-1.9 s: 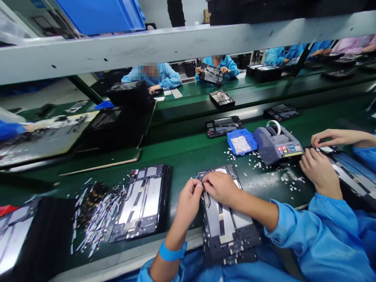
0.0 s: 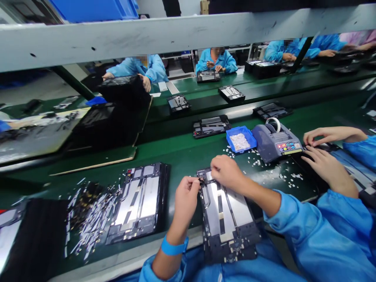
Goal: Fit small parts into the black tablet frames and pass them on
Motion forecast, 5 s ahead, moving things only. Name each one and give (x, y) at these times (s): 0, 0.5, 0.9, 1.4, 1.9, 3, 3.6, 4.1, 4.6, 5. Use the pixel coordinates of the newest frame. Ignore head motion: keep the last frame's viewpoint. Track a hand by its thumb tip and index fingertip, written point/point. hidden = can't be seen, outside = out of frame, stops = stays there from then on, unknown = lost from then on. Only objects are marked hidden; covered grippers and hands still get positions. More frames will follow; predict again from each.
black tablet frame with silver panels: (227, 213) (226, 210) (227, 213) (229, 213) (226, 212) (223, 204) (223, 201) (225, 201) (227, 202) (233, 221)
left hand: (198, 180)/(199, 182) (193, 179)/(196, 181) (192, 183)/(195, 179) (194, 183)/(201, 174) (198, 175)/(200, 171) (207, 172)/(202, 171) (206, 173)/(201, 169) (209, 173)/(203, 171) (208, 170)/(203, 166) (217, 171)/(215, 174)
right hand: (217, 167)/(216, 171) (242, 145)/(239, 144) (201, 170)/(205, 172) (203, 170)/(208, 172) (222, 181)/(221, 185) (286, 152)/(286, 154) (250, 134)/(248, 136) (292, 153)/(291, 158) (268, 160)/(265, 163) (223, 175)/(218, 176)

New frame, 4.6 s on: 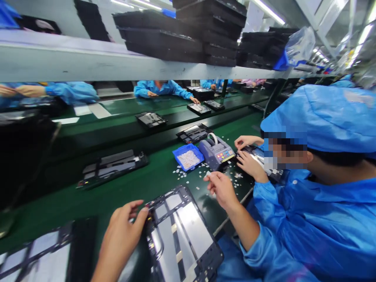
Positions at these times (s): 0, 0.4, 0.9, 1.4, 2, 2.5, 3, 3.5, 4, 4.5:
black tablet frame with silver panels: (179, 237) (190, 251) (194, 253) (193, 257) (190, 261) (191, 262) (191, 263) (193, 263) (192, 260) (190, 258)
left hand: (150, 207)/(146, 204) (157, 206)/(157, 209) (148, 231)/(150, 233) (149, 218)/(150, 221) (151, 210)/(151, 218) (152, 211)/(152, 218) (151, 211)/(151, 219) (150, 214)/(150, 214) (152, 214)/(148, 210) (153, 218)/(149, 209)
right hand: (210, 174)/(210, 177) (166, 207)/(162, 211) (163, 213)/(155, 213) (166, 210)/(159, 212) (165, 210)/(160, 212) (165, 210)/(160, 212) (165, 210)/(160, 212) (165, 211)/(158, 212) (166, 210)/(160, 212) (164, 211)/(156, 211)

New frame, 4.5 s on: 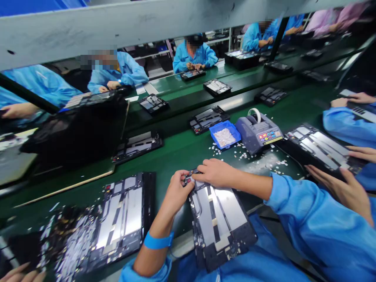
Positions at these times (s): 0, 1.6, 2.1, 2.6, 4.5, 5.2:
black tablet frame with silver panels: (220, 218) (219, 204) stops
black tablet frame with silver panels: (209, 119) (185, 127) (172, 128) (149, 130) hidden hidden
stack of black tablet frames: hidden (231, 105) (231, 105) (231, 105) (218, 105) (200, 101)
right hand: (201, 179)/(194, 178) (199, 124)/(202, 121) unknown

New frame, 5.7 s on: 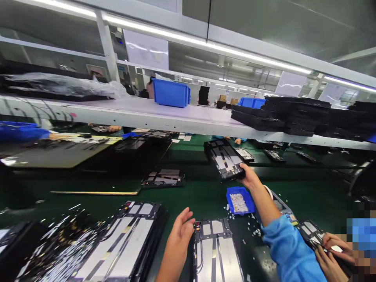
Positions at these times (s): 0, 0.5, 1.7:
stack of black tablet frames: (225, 159) (193, 221) (180, 249)
right hand: (239, 165)/(239, 166) (224, 229)/(217, 207) (218, 260)/(211, 223)

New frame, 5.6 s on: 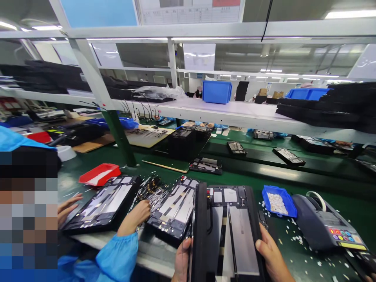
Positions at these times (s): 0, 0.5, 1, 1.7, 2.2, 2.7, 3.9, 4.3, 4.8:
black tablet frame with silver panels: hidden hidden hidden (252, 258) (252, 258) (252, 258) (252, 258) (256, 261) (258, 264)
stack of black tablet frames: (226, 235) (226, 234) (223, 238) (188, 187) (175, 198) (178, 195) stops
left hand: (156, 207)/(151, 218) (129, 203)/(126, 217) (196, 235)/(202, 247) (163, 180)/(174, 178) (143, 201)/(153, 197) (186, 251)/(187, 227) (228, 224)/(231, 214) (231, 212)/(235, 212) (235, 211)/(237, 214)
right hand: (258, 236)/(246, 219) (259, 239)/(246, 220) (249, 239)/(243, 217) unknown

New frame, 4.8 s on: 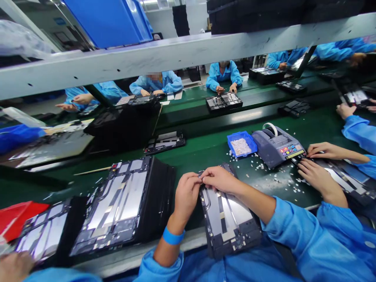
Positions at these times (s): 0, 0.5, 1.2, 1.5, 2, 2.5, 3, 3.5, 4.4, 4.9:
left hand: (196, 181)/(200, 182) (200, 186)/(201, 180) (200, 187)/(202, 186) (199, 188)/(201, 187) (199, 185)/(200, 184) (199, 183)/(198, 183) (200, 185)/(199, 185) (188, 186)/(190, 183) (195, 186)/(202, 178) (191, 184)/(200, 177)
right hand: (203, 181)/(198, 181) (204, 179)/(199, 182) (204, 182)/(204, 184) (203, 185)/(202, 185) (229, 153)/(230, 156) (204, 180)/(206, 182) (209, 176)/(208, 179) (212, 166)/(213, 170) (202, 174)/(206, 177) (210, 183)/(203, 182)

